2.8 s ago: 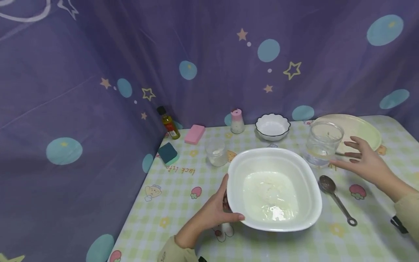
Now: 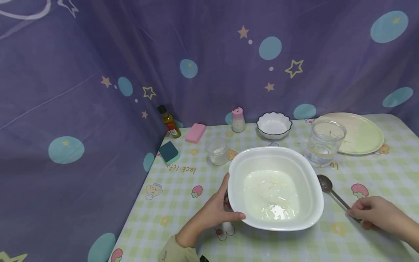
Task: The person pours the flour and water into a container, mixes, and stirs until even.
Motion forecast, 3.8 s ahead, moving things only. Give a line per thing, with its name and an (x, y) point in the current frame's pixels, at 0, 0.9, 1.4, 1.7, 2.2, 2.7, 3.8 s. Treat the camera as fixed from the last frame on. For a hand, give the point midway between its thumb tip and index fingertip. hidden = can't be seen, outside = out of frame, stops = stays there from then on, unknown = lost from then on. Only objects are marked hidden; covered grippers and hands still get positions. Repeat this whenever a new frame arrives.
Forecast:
dark brown long-handled spoon: (336, 196) hidden hidden (339, 169) (317, 171) (304, 181) (279, 200)

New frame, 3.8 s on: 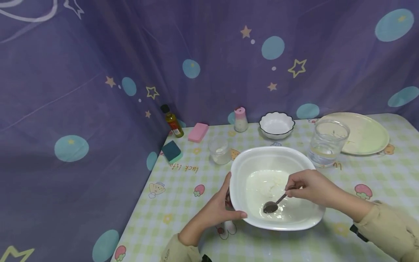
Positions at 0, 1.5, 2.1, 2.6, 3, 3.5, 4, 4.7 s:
dark brown long-handled spoon: (280, 199) (298, 193) (275, 192) (277, 175) (291, 177) (303, 194) (283, 198) (276, 180)
right hand: (282, 194) (301, 189) (279, 189) (280, 176) (293, 177) (304, 190) (285, 194) (280, 178)

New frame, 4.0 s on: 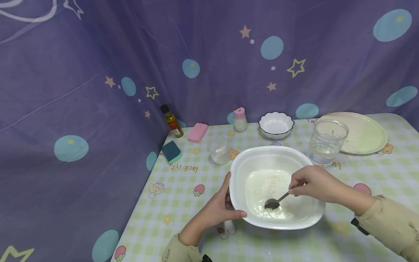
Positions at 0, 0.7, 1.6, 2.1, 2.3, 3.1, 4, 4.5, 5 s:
dark brown long-handled spoon: (282, 197) (276, 179) (297, 178) (294, 191) (290, 191) (276, 187) (283, 180) (293, 191) (278, 195)
right hand: (285, 193) (280, 178) (300, 177) (299, 188) (295, 189) (281, 183) (289, 182) (298, 190) (284, 193)

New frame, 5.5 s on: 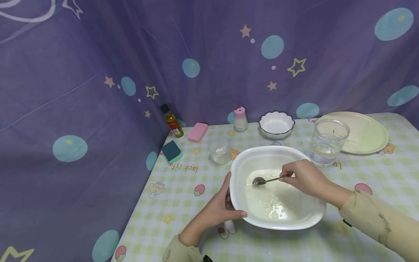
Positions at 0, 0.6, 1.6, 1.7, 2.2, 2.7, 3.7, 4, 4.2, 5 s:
dark brown long-handled spoon: (272, 180) (291, 171) (292, 195) (289, 197) (271, 189) (276, 175) (304, 179) (301, 189) (294, 192) (283, 180)
right hand: (276, 181) (294, 172) (296, 189) (293, 190) (276, 184) (281, 175) (305, 177) (304, 185) (298, 187) (289, 179)

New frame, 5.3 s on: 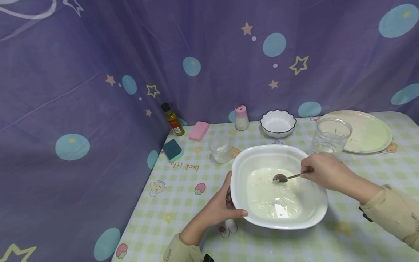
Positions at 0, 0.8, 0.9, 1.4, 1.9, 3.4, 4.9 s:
dark brown long-handled spoon: (292, 177) (299, 195) (296, 197) (278, 196) (270, 186) (306, 182) (269, 179)
right hand: (298, 177) (306, 190) (303, 192) (284, 191) (277, 185) (309, 181) (275, 179)

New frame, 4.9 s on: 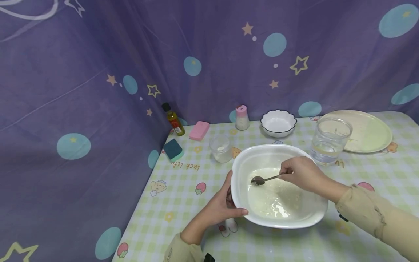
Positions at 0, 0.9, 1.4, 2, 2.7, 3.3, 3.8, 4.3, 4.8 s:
dark brown long-handled spoon: (270, 178) (292, 177) (293, 189) (272, 184) (275, 171) (296, 173) (304, 183) (296, 197) (274, 199)
right hand: (276, 178) (297, 177) (300, 188) (279, 185) (280, 173) (302, 172) (310, 181) (302, 192) (281, 193)

